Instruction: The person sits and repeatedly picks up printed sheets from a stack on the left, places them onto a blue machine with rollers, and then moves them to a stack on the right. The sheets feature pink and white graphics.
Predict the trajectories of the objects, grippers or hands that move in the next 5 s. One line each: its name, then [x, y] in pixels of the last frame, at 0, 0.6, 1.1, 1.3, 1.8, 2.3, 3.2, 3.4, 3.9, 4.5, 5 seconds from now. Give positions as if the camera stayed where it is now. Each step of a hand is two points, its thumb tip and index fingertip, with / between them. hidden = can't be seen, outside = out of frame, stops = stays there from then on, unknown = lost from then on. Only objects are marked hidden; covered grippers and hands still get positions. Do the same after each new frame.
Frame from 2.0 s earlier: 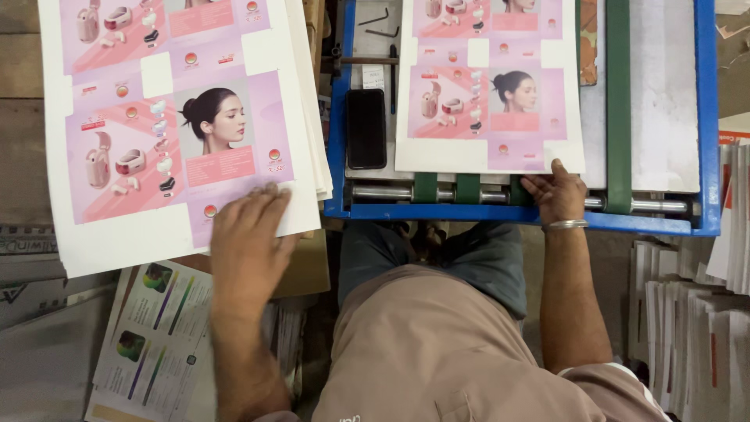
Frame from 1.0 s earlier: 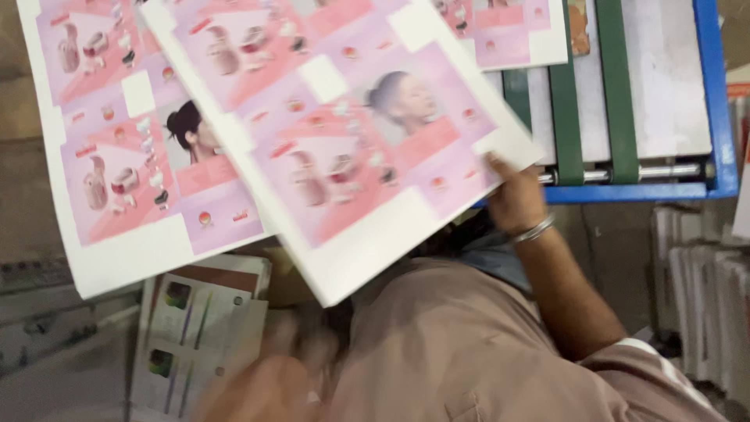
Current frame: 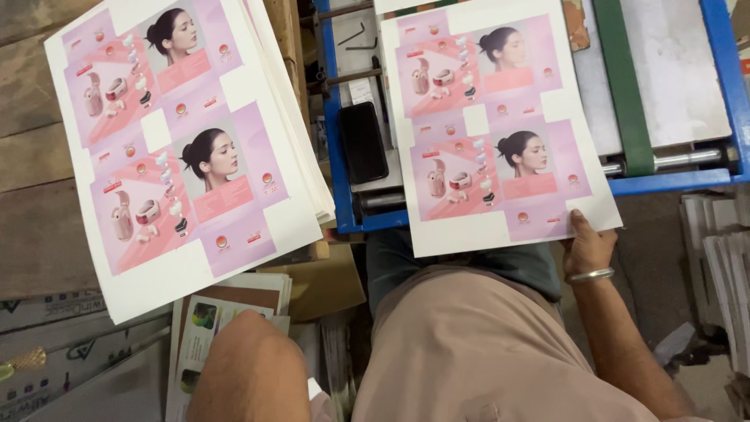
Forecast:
pink printed sheet: [492, 122] [471, 67] [449, 29] [449, 29] [449, 29] hidden hidden hidden hidden hidden hidden
pink printed sheet: [178, 135] [178, 135] [156, 139] [157, 142] [220, 138] [433, 63] [447, 87] [447, 70] [412, 36] stops
pink printed sheet: hidden hidden hidden hidden [165, 132] [165, 132] [165, 132] [165, 132] [155, 139] [198, 145] [378, 86]
left hand: [275, 323]/[233, 270] [305, 264]/[251, 224] [280, 240]/[273, 224] [288, 262]/[277, 234] [392, 226]/[386, 195] [303, 233]/[276, 195] [289, 239]/[283, 215] [290, 240]/[284, 214] [272, 250]/[252, 221] [337, 232]/[320, 199] [327, 238]/[288, 201]
right hand: [574, 211]/[582, 201] [555, 142]/[569, 132] [552, 147]/[544, 146] [545, 174]/[538, 172] [435, 210]/[416, 192] [571, 138]/[578, 119] [566, 164]/[572, 151] [562, 146]/[574, 146] [555, 159]/[550, 157] [435, 215]/[414, 200] [530, 149]/[537, 132]

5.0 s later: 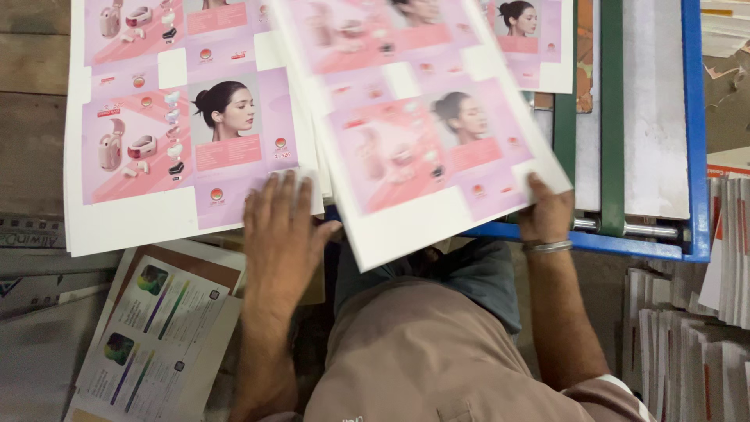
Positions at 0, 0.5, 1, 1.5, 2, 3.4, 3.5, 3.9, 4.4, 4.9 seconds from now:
pink printed sheet: [416, 88] [502, 121] [489, 114] [486, 76] [478, 21] [478, 21] [478, 21] hidden hidden hidden
pink printed sheet: [185, 80] [185, 80] [185, 80] [185, 80] [193, 90] [495, 127] [487, 134] [484, 105] [488, 72] [491, 51]
left hand: [336, 223]/[306, 179] [301, 213]/[296, 186] [296, 219]/[288, 192] [295, 220]/[289, 194] [276, 233]/[273, 195] [297, 210]/[295, 187] [294, 208]/[295, 188] [294, 218]/[292, 190] [300, 231]/[293, 196] [253, 202]/[251, 179]
right hand: [534, 179]/[543, 165] [570, 223]/[580, 211] [555, 213]/[561, 204] [554, 177]/[547, 180] [524, 211]/[518, 206] [561, 232]/[574, 220] [557, 239]/[567, 228] [553, 202]/[562, 193] [558, 182]/[550, 182] [486, 203]/[473, 191]

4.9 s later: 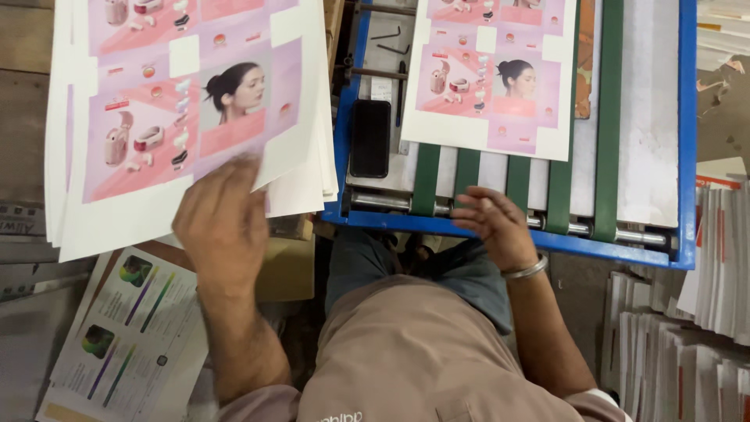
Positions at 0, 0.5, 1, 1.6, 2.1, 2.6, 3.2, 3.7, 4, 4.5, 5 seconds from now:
pink printed sheet: [187, 70] [335, 88] [515, 103] [506, 112] [503, 74] [457, 25] [457, 25] [457, 25] [457, 25] hidden hidden
pink printed sheet: hidden [185, 66] [185, 66] [185, 66] [185, 66] [186, 68] [280, 71] [486, 73] [501, 112] [489, 124] [492, 78]
left hand: [256, 189]/[255, 165] [397, 237]/[384, 195] [308, 207]/[304, 168] [305, 215]/[299, 177] [298, 213]/[295, 181] [291, 219]/[280, 178] [412, 231]/[401, 187] [296, 193]/[281, 151] [285, 203]/[287, 169] [286, 202]/[282, 175] [287, 205]/[280, 177]
right hand: [484, 201]/[471, 188] [475, 180]/[472, 161] [578, 203]/[593, 188] [546, 233]/[556, 220] [551, 186]/[552, 177] [546, 206]/[545, 202] [438, 190]/[422, 175] [585, 176]/[592, 162] [578, 212]/[589, 202] [560, 229]/[569, 220] [554, 179]/[557, 176]

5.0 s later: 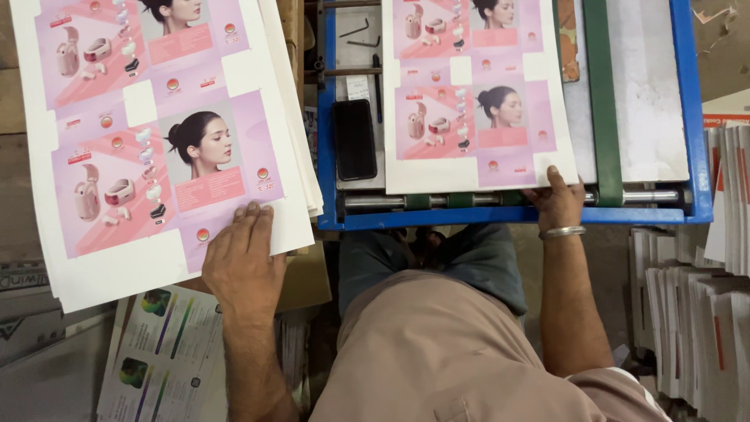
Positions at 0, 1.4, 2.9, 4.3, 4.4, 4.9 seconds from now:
pink printed sheet: [475, 73] [503, 29] hidden hidden hidden hidden
pink printed sheet: [159, 105] [371, 80] [480, 80] [480, 80] hidden hidden
pink printed sheet: hidden [135, 103] [144, 169] [294, 122] [335, 119] [494, 133]
left hand: [275, 234]/[264, 209] [336, 235]/[305, 195] [282, 187]/[267, 152] [427, 256]/[411, 209] [405, 249]/[382, 193] [264, 167]/[258, 149]
right hand: [552, 168]/[554, 164] [499, 164]/[503, 144] [562, 160]/[547, 158] [445, 185]/[442, 165] [494, 175]/[501, 156] [585, 208]/[604, 189]

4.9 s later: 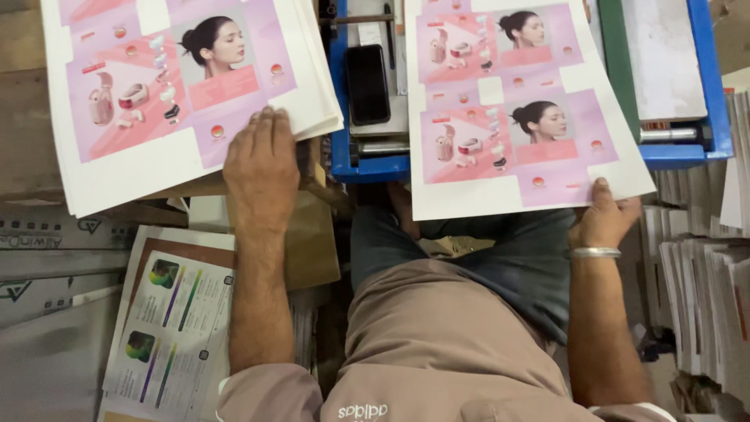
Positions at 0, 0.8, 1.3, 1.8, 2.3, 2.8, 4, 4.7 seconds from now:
pink printed sheet: [511, 91] [485, 19] outside outside outside hidden hidden hidden
pink printed sheet: [176, 53] [167, 45] [159, 41] [332, 54] [513, 40] [492, 100] outside outside
pink printed sheet: hidden hidden hidden [165, 51] [165, 51] [165, 51] [175, 57] [342, 47]
left hand: [283, 129]/[277, 110] [281, 192]/[270, 162] [238, 158]/[235, 131] [397, 214]/[376, 169] [286, 165]/[273, 138] [282, 176]/[279, 163] [269, 197]/[266, 158] [398, 215]/[373, 165]
right hand: [599, 177]/[618, 158] [550, 120]/[543, 115] [525, 152]/[511, 148] [487, 151]/[481, 137] [594, 146]/[605, 132] [572, 216]/[580, 204] [542, 172]/[534, 167] [486, 149]/[486, 127]

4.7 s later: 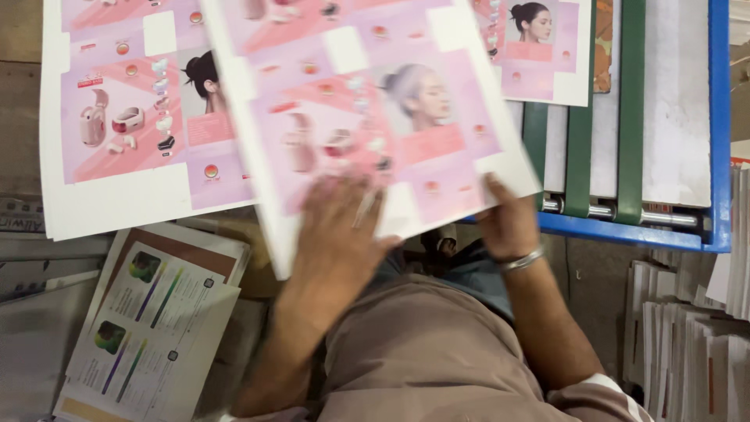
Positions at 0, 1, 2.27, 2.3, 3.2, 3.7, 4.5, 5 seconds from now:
pink printed sheet: [361, 70] [493, 136] [507, 34] [507, 34] [507, 34] [507, 34] hidden hidden
pink printed sheet: [135, 76] [135, 76] [181, 58] [179, 57] [494, 71] [500, 133] [502, 74] [512, 45]
pink printed sheet: hidden hidden [297, 177] [297, 177] [297, 177] [297, 177] [191, 61] [176, 61]
left hand: [398, 240]/[379, 187] [290, 196]/[288, 175] [252, 198]/[249, 166] [239, 192]/[239, 162] [293, 195]/[290, 164] [285, 187]/[279, 160] [278, 196]/[283, 171] [253, 199]/[256, 153]
right hand: [491, 180]/[492, 157] [553, 250]/[564, 238] [518, 202]/[506, 194] [511, 202]/[499, 192] [581, 176]/[594, 162] [572, 249]/[579, 240] [569, 177]/[566, 168] [537, 199]/[530, 190]

